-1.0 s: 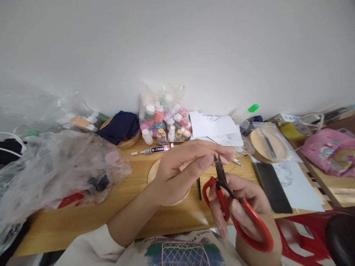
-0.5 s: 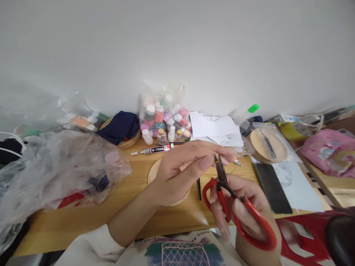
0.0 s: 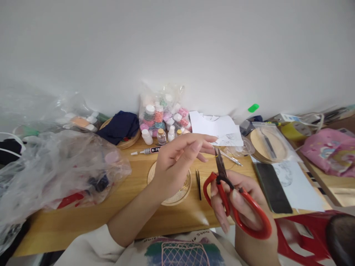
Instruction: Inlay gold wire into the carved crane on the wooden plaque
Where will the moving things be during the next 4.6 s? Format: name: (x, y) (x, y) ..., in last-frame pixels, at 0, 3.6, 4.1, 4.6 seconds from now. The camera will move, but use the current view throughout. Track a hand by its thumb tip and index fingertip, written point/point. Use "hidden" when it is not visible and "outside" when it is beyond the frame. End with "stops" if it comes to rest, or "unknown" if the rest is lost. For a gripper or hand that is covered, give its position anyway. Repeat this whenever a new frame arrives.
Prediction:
red-handled scissors: (229, 191) (221, 191) (224, 191) (219, 200)
right hand: (230, 192)/(212, 196) (215, 188)/(213, 193) (218, 187)/(214, 193) (212, 198)/(211, 204)

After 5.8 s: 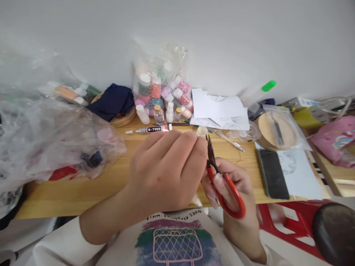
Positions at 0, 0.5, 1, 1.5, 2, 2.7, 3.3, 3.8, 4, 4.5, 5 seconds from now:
red-handled scissors: (219, 176) (218, 176) (207, 160) (209, 150) (217, 159) (217, 168) stops
left hand: (196, 148)/(202, 148) (198, 147)/(202, 145) (186, 137)/(190, 142) (182, 135)/(187, 136) (176, 144)/(181, 150) (170, 161)/(174, 164) (170, 166)/(173, 171) (155, 180)/(159, 183) (156, 184)/(159, 187) (159, 184)/(160, 187) (154, 185)/(159, 187)
right hand: (212, 172)/(206, 183) (209, 171)/(205, 180) (201, 160)/(200, 165) (209, 146)/(201, 157) (215, 160)/(217, 164) (214, 171)/(221, 171) (209, 166)/(213, 168) (195, 164)/(201, 170) (192, 165)/(199, 170) (198, 165)/(201, 168) (200, 165)/(203, 167)

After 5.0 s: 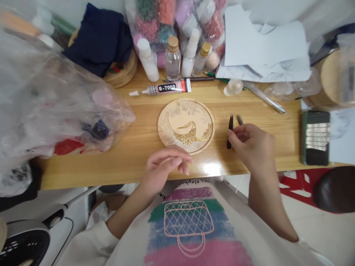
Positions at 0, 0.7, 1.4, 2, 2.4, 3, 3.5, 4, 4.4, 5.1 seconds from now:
black tweezers: (230, 132) (233, 127) (223, 129) (223, 129) (223, 129) (200, 109) (198, 106) stops
left hand: (183, 158)/(189, 160) (166, 146)/(172, 150) (160, 123)/(157, 127) (156, 115)/(155, 123) (163, 103)/(167, 105) (172, 112)/(175, 109) (175, 115)/(177, 107) (174, 116)/(178, 108) (173, 114)/(176, 107) (172, 114)/(177, 107)
right hand: (228, 132)/(230, 134) (231, 127)/(233, 128) (257, 112)/(260, 108) unknown

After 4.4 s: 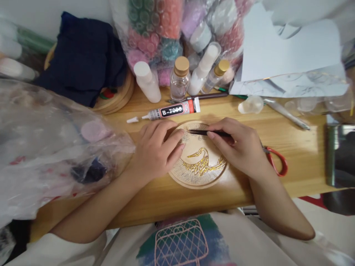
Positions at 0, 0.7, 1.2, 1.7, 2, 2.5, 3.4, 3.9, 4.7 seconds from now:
black tweezers: (208, 133) (209, 135) (212, 135) (227, 123) (227, 126) (231, 130) stops
B-7000 glue tube: (172, 110) (172, 110) (172, 110) (176, 109) (171, 107) (261, 179) (257, 191) (257, 192) (258, 194)
left hand: (181, 144)/(185, 134) (180, 142)/(185, 133) (180, 141)/(186, 133) (160, 124)/(165, 112) (160, 119)/(159, 108) (265, 223)/(253, 170) (178, 118)/(175, 118) (179, 119)/(177, 118) (179, 120)/(176, 120)
right hand: (210, 133)/(204, 132) (210, 135)/(205, 133) (214, 136)/(208, 134) (232, 125)/(228, 126) (236, 127)/(234, 128) (315, 197)/(245, 179) (242, 176)/(240, 184) stops

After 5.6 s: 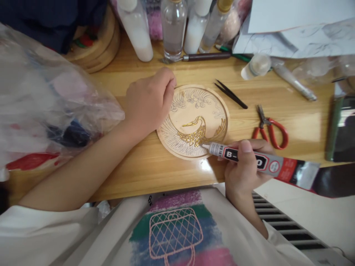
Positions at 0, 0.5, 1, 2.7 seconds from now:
B-7000 glue tube: (258, 162) (286, 147) hidden hidden
left hand: (172, 82)/(171, 86) (158, 82)/(160, 69) unknown
right hand: (245, 141)/(237, 150) (300, 123)/(265, 136) unknown

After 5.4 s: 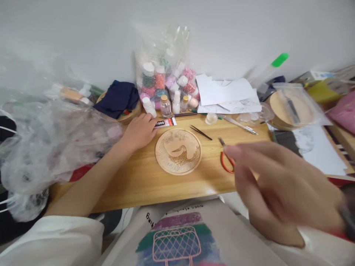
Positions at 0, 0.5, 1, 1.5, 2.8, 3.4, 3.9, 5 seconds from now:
black tweezers: (201, 133) (201, 133) (197, 129) (190, 137) (177, 121) (171, 125) (171, 125) (187, 168)
left hand: (155, 128)/(158, 122) (163, 136)/(167, 131) (217, 183)/(220, 168) (196, 146)/(191, 150) (161, 135)/(164, 133) (160, 135)/(163, 133) (160, 136)/(163, 134) (186, 132)/(187, 139)
right hand: (239, 159)/(228, 148) (234, 160)/(234, 153) (203, 132)/(205, 135) (201, 145)/(201, 145) (179, 135)/(178, 130) (175, 135)/(172, 133) (174, 134)/(171, 132) (186, 172)/(182, 170)

